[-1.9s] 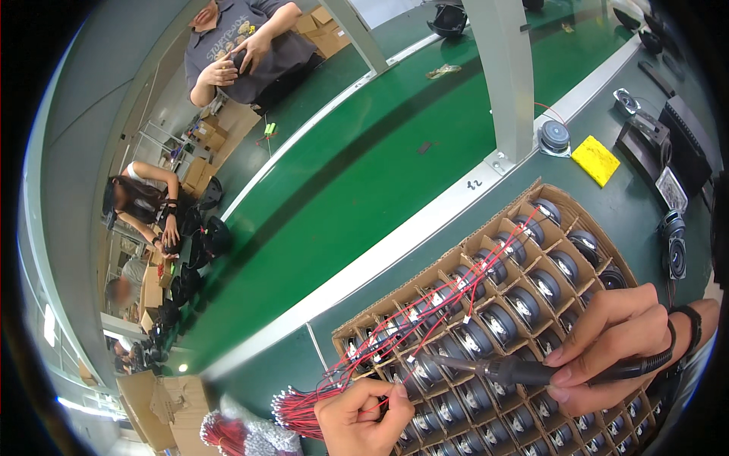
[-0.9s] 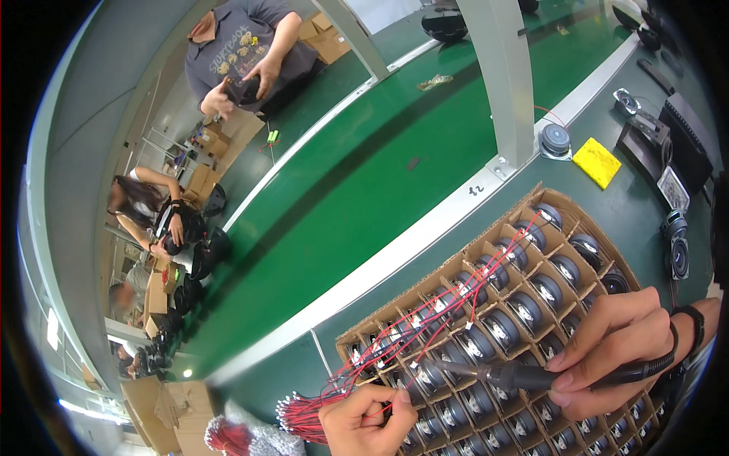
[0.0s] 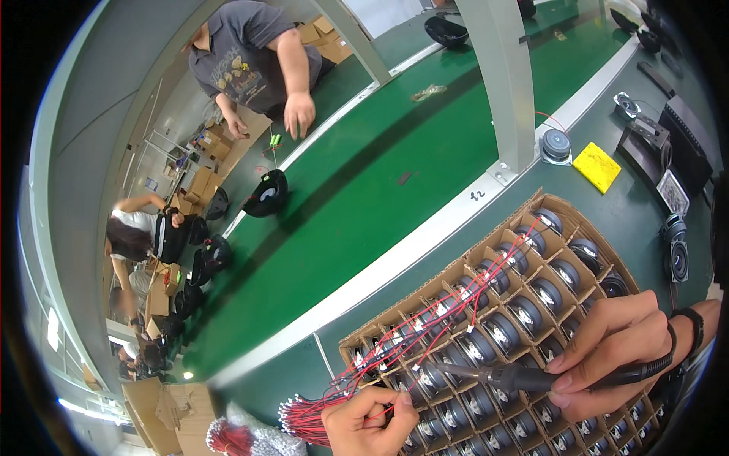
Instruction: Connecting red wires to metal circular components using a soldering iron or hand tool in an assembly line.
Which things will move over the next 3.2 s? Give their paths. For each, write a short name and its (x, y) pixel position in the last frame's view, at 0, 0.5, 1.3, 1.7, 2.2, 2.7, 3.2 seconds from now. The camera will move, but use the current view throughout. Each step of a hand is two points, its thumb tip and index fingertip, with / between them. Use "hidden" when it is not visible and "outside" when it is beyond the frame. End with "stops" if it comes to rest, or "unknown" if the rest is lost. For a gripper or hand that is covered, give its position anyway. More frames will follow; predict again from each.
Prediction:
black soldering iron: (530, 378) (530, 378) (534, 377) (533, 376) (533, 379) (526, 393) (522, 399)
red and black wire lead: (398, 399) (398, 400) (393, 407) (393, 408) (406, 404) (415, 406) (416, 406)
left hand: (408, 394)/(403, 408) (410, 395)/(404, 407) (412, 428)/(399, 400) (399, 425)/(396, 418) (407, 410)/(399, 405) (420, 410)/(411, 408) (422, 411)/(414, 410)
right hand: (554, 403)/(558, 386) (554, 403)/(560, 384) (558, 397)/(563, 383) (556, 398)/(563, 382) (556, 403)/(560, 385) (549, 417)/(550, 400) (552, 419)/(549, 405)

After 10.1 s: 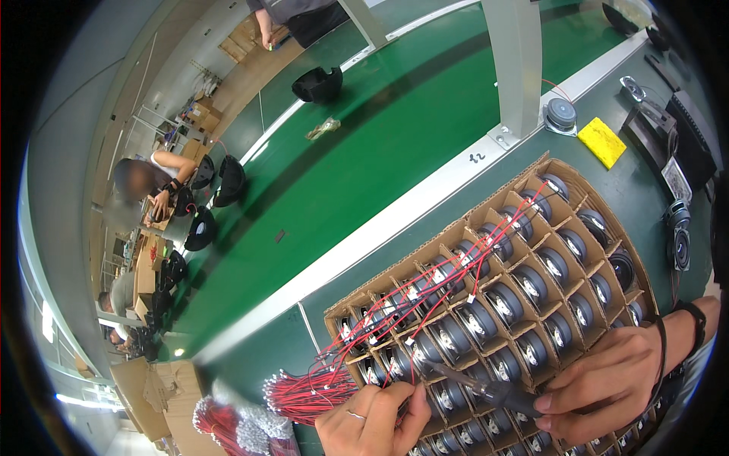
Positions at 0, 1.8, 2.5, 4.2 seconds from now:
right hand: (546, 422)/(554, 423) (553, 420)/(546, 426) (551, 422)/(550, 422) (560, 416)/(551, 424)

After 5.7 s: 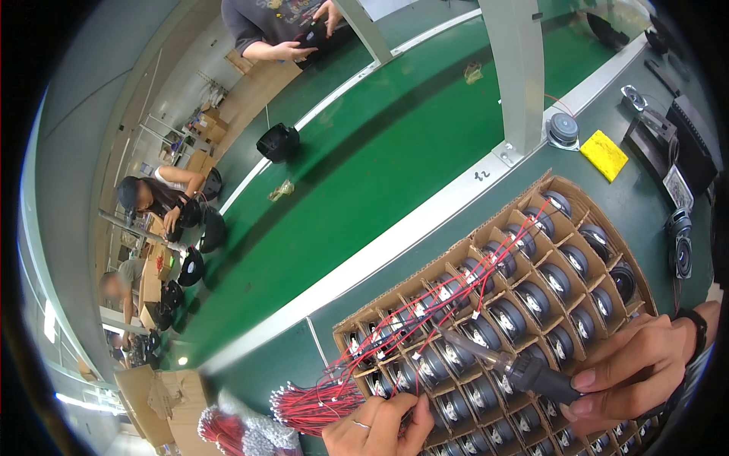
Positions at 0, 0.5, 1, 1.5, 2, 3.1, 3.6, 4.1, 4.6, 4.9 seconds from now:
black soldering iron: (550, 383) (550, 383) (547, 380) (550, 383) (552, 384) (574, 344) (573, 343) (561, 340) (571, 337) (570, 334)
red and black wire lead: (417, 394) (418, 394) (414, 394) (415, 395) (417, 395) (380, 440) stops
red and black wire lead: hidden hidden hidden hidden hidden (295, 393) (268, 366) (242, 353) (256, 379) hidden
right hand: (572, 414)/(578, 410) (572, 416)/(578, 407) (567, 416)/(571, 411) (570, 417)/(574, 412) (572, 418)/(575, 412) (593, 370)/(613, 366) (590, 369)/(610, 366) (583, 370)/(603, 368) (584, 366)/(605, 356) (581, 358)/(601, 346)

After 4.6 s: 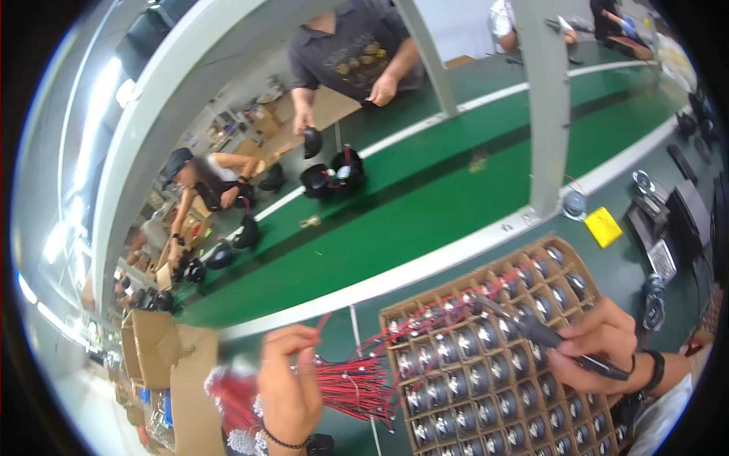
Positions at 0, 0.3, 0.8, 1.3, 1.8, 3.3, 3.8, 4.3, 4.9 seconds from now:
black soldering iron: (543, 335) (541, 328) (561, 334) (545, 330) (554, 325) (530, 359) (526, 361) stops
red and black wire lead: (318, 331) hidden hidden hidden (457, 377) (438, 359) stops
left hand: (300, 350)/(303, 347) (249, 378)/(247, 368) (353, 383)/(355, 379) (433, 418)/(438, 409) (444, 389)/(446, 381) (441, 361)/(433, 361) stops
right hand: (552, 361)/(565, 350) (549, 350)/(561, 339) (556, 349)/(565, 339) (545, 347)/(555, 341) (563, 351)/(576, 339) (533, 380)/(551, 369) (534, 382)/(546, 371) (535, 388)/(543, 376) (538, 393)/(546, 378)

